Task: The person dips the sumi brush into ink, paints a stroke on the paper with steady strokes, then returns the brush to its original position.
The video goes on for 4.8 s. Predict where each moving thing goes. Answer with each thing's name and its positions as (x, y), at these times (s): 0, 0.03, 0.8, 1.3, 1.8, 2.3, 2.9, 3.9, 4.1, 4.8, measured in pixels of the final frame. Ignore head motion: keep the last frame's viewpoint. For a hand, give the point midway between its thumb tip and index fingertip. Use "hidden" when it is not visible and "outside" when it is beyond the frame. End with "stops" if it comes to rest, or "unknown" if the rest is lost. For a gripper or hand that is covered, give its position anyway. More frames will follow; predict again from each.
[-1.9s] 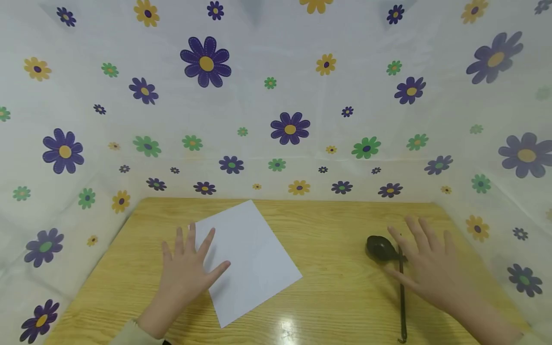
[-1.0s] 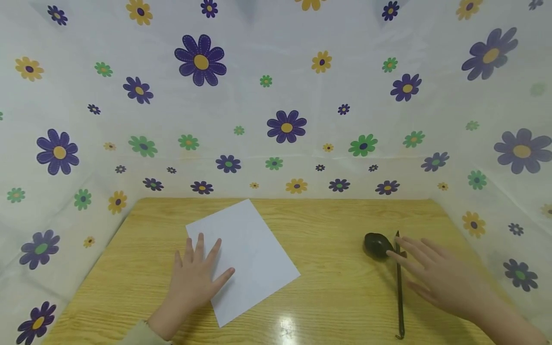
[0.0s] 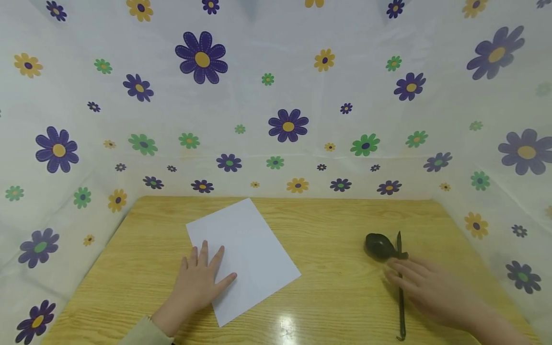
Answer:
white sheet of paper: (242, 255) (242, 255) (244, 254) (246, 253) (254, 255) (267, 256) (280, 255) (297, 251) stops
dark sumi brush: (401, 284) (401, 284) (401, 284) (402, 284) (401, 278) (408, 269) (414, 260) (424, 244) (425, 240) (432, 237)
left hand: (232, 258) (232, 259) (233, 263) (235, 263) (243, 264) (254, 265) (266, 265) (285, 261) stops
right hand: (389, 280) (389, 280) (396, 282) (400, 284) (400, 287) (409, 278) (417, 263) (425, 237) (423, 236) (419, 230)

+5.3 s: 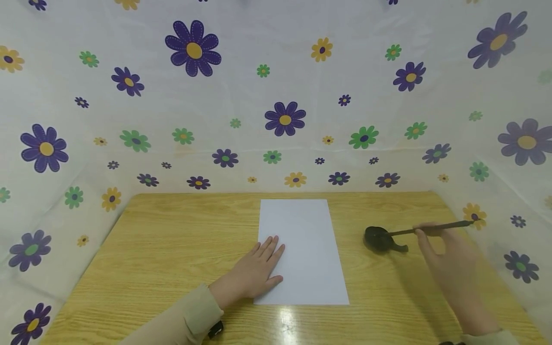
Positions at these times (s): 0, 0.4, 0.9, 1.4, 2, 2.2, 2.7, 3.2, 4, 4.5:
dark sumi brush: (425, 228) (422, 229) (427, 230) (433, 228) (440, 228) (443, 228) (455, 228) (443, 228) (443, 227) (456, 228)
right hand: (414, 226) (413, 229) (418, 229) (424, 227) (433, 225) (436, 225) (444, 224) (438, 225) (437, 226) (446, 227)

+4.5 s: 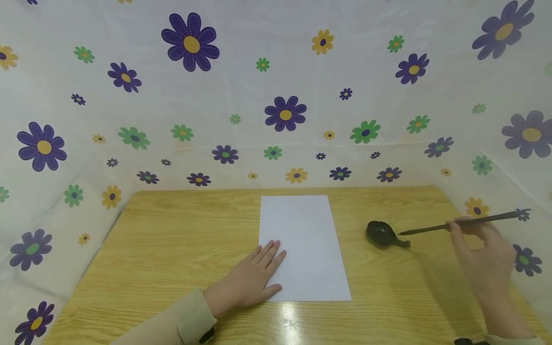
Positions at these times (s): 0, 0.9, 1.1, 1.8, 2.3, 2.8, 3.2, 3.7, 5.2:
dark sumi brush: (459, 223) (459, 225) (452, 223) (456, 225) (452, 227) (471, 225) (463, 216) (442, 207) (358, 206)
right hand: (448, 222) (449, 222) (444, 221) (447, 223) (443, 226) (457, 223) (449, 215) (430, 205) (355, 203)

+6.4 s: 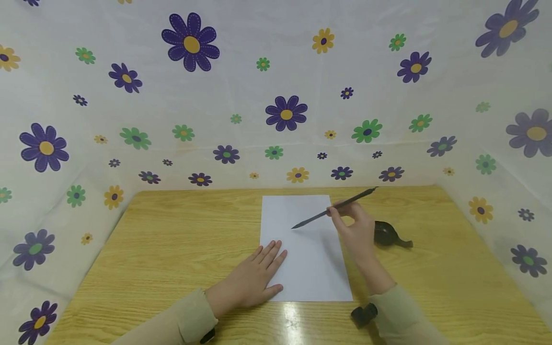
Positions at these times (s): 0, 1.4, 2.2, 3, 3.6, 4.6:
dark sumi brush: (333, 209) (327, 211) (327, 211) (340, 210) (351, 211) (362, 213)
right hand: (332, 206) (325, 209) (325, 208) (339, 208) (350, 208) (357, 211)

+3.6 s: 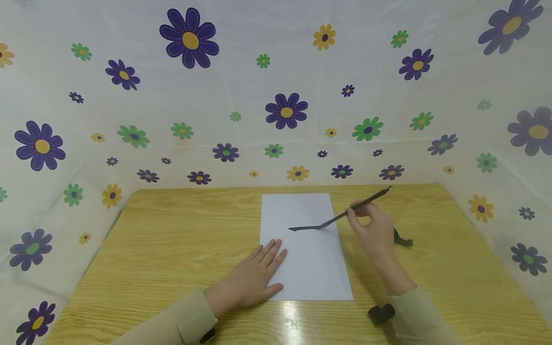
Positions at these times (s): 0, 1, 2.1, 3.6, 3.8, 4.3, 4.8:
dark sumi brush: (352, 210) (362, 212) (366, 204) (417, 198) (421, 200) (426, 210) (418, 229)
right hand: (350, 207) (358, 210) (363, 204) (405, 195) (410, 195) (417, 203) (417, 222)

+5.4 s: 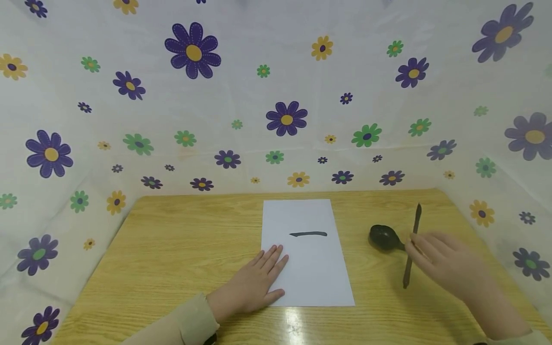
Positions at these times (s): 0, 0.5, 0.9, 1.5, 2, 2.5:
dark sumi brush: (412, 245) (411, 255) (407, 259) (402, 265) (400, 270) (401, 271)
right hand: (414, 242) (413, 255) (409, 261) (401, 266) (400, 269) (398, 272)

